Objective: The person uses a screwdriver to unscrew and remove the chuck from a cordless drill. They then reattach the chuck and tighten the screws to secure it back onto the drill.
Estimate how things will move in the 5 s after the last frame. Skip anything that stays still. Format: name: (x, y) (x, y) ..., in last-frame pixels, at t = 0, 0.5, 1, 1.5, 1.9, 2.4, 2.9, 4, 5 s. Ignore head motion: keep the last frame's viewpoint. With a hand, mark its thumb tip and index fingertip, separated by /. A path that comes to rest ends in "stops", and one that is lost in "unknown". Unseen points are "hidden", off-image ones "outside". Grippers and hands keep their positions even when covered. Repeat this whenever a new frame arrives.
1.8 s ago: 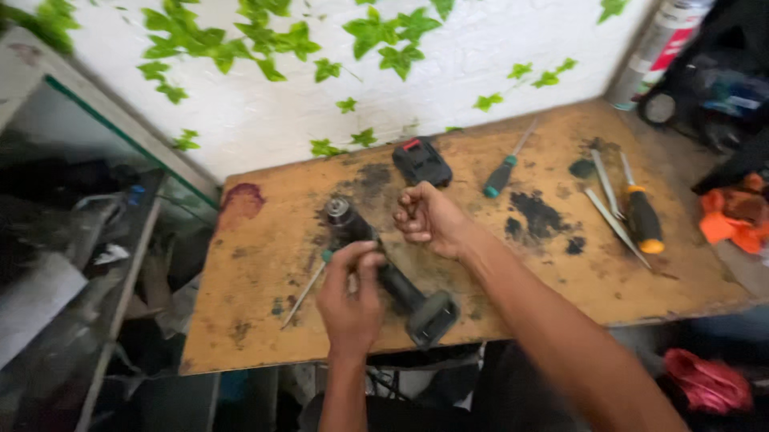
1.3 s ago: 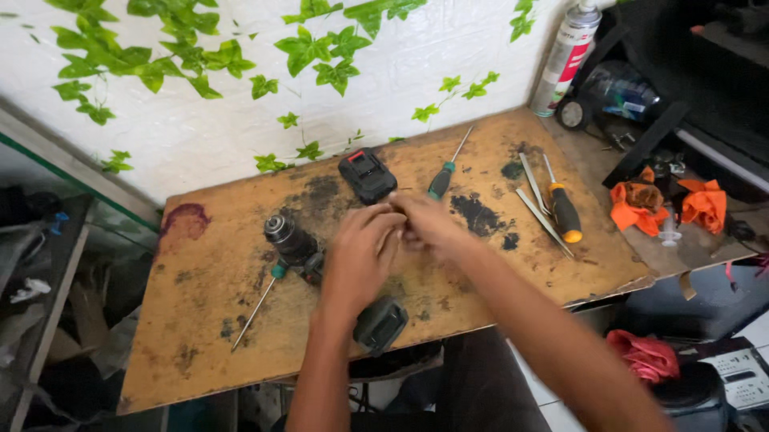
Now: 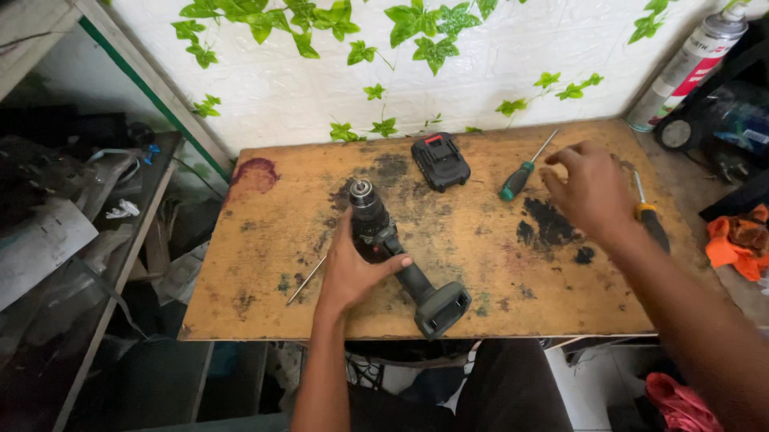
grey and red cordless drill: (396, 258) (420, 244) (427, 247) (424, 250) (427, 250) (424, 242) (396, 240) (397, 236) (412, 238)
green and black screwdriver: (317, 269) (317, 269) (317, 269) (339, 232) (328, 229) (298, 184) (309, 157) (321, 160) (326, 171)
left hand: (409, 265)/(356, 204) (422, 235)/(366, 198) (416, 232)/(368, 212) (350, 255)/(339, 236) (325, 245)/(327, 225) (322, 208)/(309, 183) (350, 179)/(342, 159) (418, 269)/(367, 225) (404, 276)/(374, 227)
right hand: (546, 169)/(551, 162) (450, 286)/(474, 221) (476, 231)/(481, 199) (473, 241)/(485, 215) (478, 240)/(482, 214) (470, 221)/(484, 204) (318, 155)/(312, 102) (321, 158)/(332, 132) (347, 135)/(331, 127)

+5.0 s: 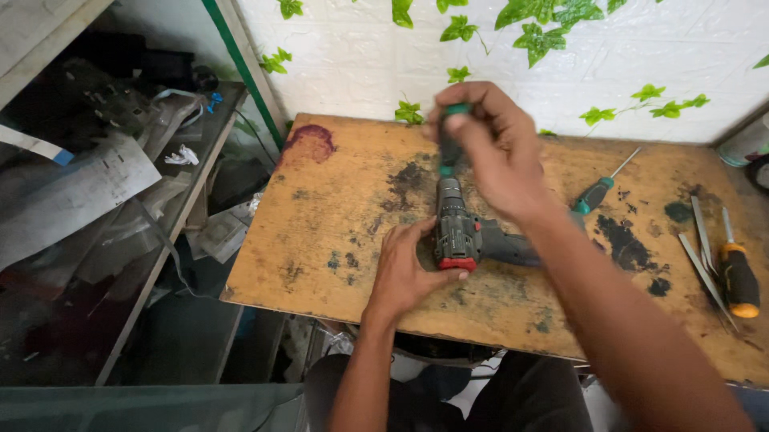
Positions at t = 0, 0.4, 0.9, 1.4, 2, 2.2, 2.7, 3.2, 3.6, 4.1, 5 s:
green and black screwdriver: (448, 156) (439, 159) (448, 153) (450, 158) (445, 162) (448, 158) (459, 152) (436, 159) (444, 164) (433, 165) (445, 156)
left hand: (465, 276)/(435, 219) (464, 273)/(431, 218) (465, 269)/(435, 215) (463, 271)/(434, 217) (466, 270)/(435, 214) (464, 272)/(435, 215) (440, 210)/(445, 193) (442, 211)/(449, 201) (438, 216)/(446, 201) (438, 217)/(444, 197) (440, 216)/(442, 195)
right hand: (455, 118)/(439, 106) (436, 83)/(418, 115) (430, 113)/(446, 102) (463, 94)/(450, 98) (433, 109)/(433, 95) (461, 93)/(445, 104) (485, 68)/(443, 114) (409, 130)/(454, 144) (464, 151)/(451, 152) (449, 149)/(438, 161) (442, 128)/(435, 133)

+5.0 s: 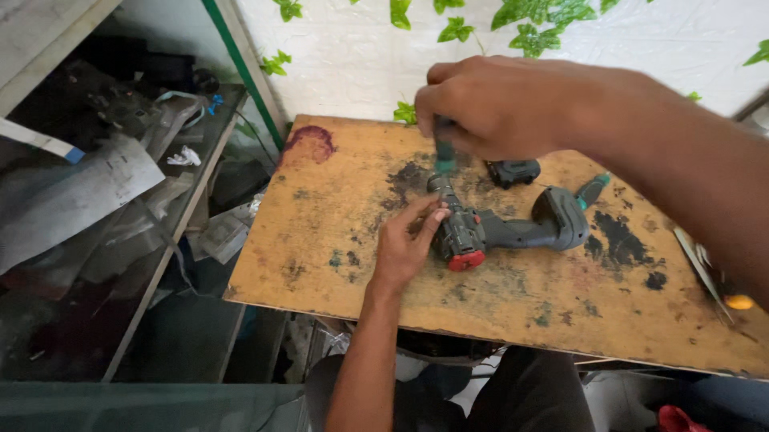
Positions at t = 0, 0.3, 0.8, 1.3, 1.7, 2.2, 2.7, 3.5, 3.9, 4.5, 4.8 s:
grey and red cordless drill: (490, 229) (488, 230) (489, 230) (488, 229) (473, 237) (472, 234) (472, 234) (466, 248) (529, 229) (467, 240) (469, 239)
green and black screwdriver: (445, 156) (447, 163) (414, 159) (428, 152) (425, 149) (466, 138) (480, 139) (468, 191) (478, 185) (458, 178) (458, 180)
left hand: (439, 215)/(441, 195) (439, 217)/(438, 209) (441, 212)/(433, 215) (435, 213)/(442, 199) (443, 209)/(436, 203) (438, 227)/(437, 212) (431, 217)/(432, 214) (476, 277)/(449, 230) (470, 273)/(454, 237) (468, 274)/(460, 224) (465, 272)/(460, 221)
right hand: (441, 129)/(434, 134) (404, 124)/(462, 121) (413, 138)/(453, 146) (427, 132)/(392, 80) (430, 150)/(426, 124) (427, 160)/(436, 119) (440, 154)/(450, 117) (436, 203)/(461, 187) (457, 169)/(460, 152) (425, 159)/(444, 141) (448, 168)/(461, 120)

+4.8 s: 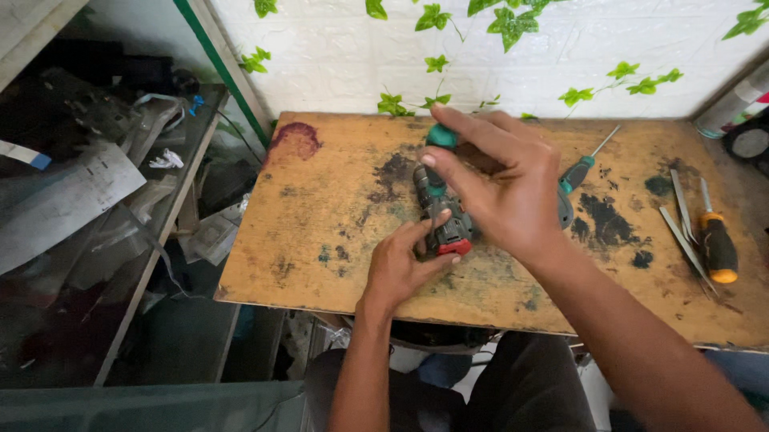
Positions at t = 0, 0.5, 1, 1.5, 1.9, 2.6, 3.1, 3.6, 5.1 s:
grey and red cordless drill: (457, 228) (458, 232) (493, 219) (498, 218) (497, 219) (507, 219) (458, 227) (458, 227) (480, 217)
green and black screwdriver: (436, 168) (438, 176) (446, 166) (442, 173) (439, 179) (433, 173) (429, 173) (450, 146) (498, 131)
left hand: (454, 261)/(447, 211) (455, 261)/(444, 218) (454, 261)/(439, 222) (457, 259)/(439, 217) (459, 259)/(436, 219) (432, 225)/(442, 221) (445, 234)/(429, 223) (444, 233)/(430, 219) (456, 179)/(459, 170)
right hand: (425, 157)/(436, 107) (445, 124)/(424, 139) (481, 113)/(443, 110) (480, 118)/(439, 112) (487, 101)/(418, 122) (461, 94)/(422, 109) (409, 159)/(402, 114) (433, 154)/(444, 81) (479, 127)/(502, 67)

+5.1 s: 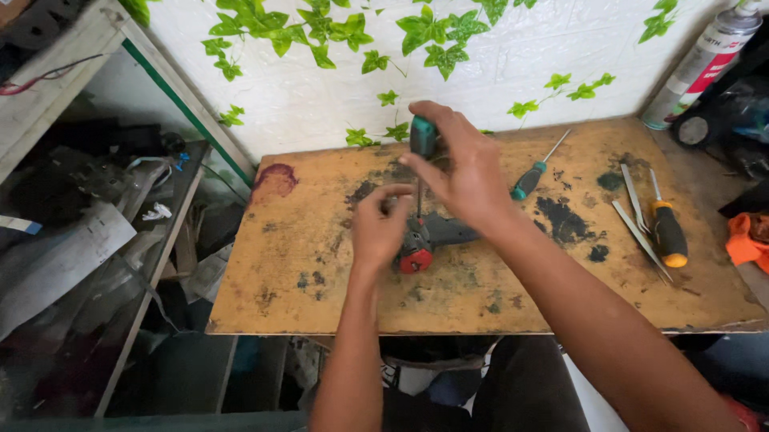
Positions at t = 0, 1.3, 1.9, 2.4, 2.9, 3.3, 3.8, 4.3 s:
grey and red cordless drill: (435, 232) (431, 240) (436, 247) stops
green and black screwdriver: (422, 156) hidden (405, 166) (411, 161) (413, 168) (407, 168) (413, 163) (429, 173)
left hand: (409, 200)/(412, 191) (416, 205)/(411, 230) (424, 217)/(411, 232) (424, 215)/(412, 230) (423, 217)/(413, 226) (425, 217)/(419, 210) (428, 216)/(417, 204) (427, 222)/(424, 217)
right hand: (406, 154)/(412, 103) (400, 106)/(391, 114) (362, 128)/(416, 130) (415, 149)/(387, 145) (435, 153)/(408, 166) (403, 149)/(383, 154) (433, 139)/(395, 138) (407, 137)/(423, 135)

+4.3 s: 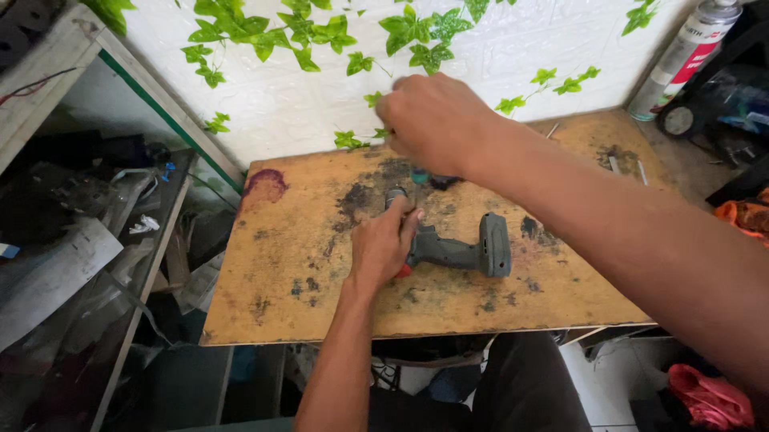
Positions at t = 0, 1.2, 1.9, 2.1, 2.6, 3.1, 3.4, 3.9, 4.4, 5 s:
grey and red cordless drill: (430, 246) (429, 245) (428, 246) (428, 246) (429, 246) (430, 246) (432, 245) (430, 246) (422, 248) (411, 257)
green and black screwdriver: (419, 173) (393, 160) (375, 157) (379, 152) (377, 158) (403, 151) (420, 130) (440, 112) (427, 177) (382, 178)
left hand: (420, 222)/(416, 217) (414, 215)/(407, 224) (414, 212)/(401, 225) (424, 219)/(403, 217) (416, 209)/(406, 220) (418, 210)/(411, 218) (410, 207)/(409, 216) (411, 212)/(401, 227) (406, 207)/(402, 224) (398, 226)/(392, 233)
right hand: (396, 138)/(412, 135) (392, 139)/(363, 135) (380, 170)/(377, 128) (383, 167)/(377, 134) (382, 173)/(385, 147) (383, 163)/(386, 117) (403, 140)/(417, 85) (425, 113)/(445, 64) (411, 191)/(427, 141) (362, 181)/(372, 153)

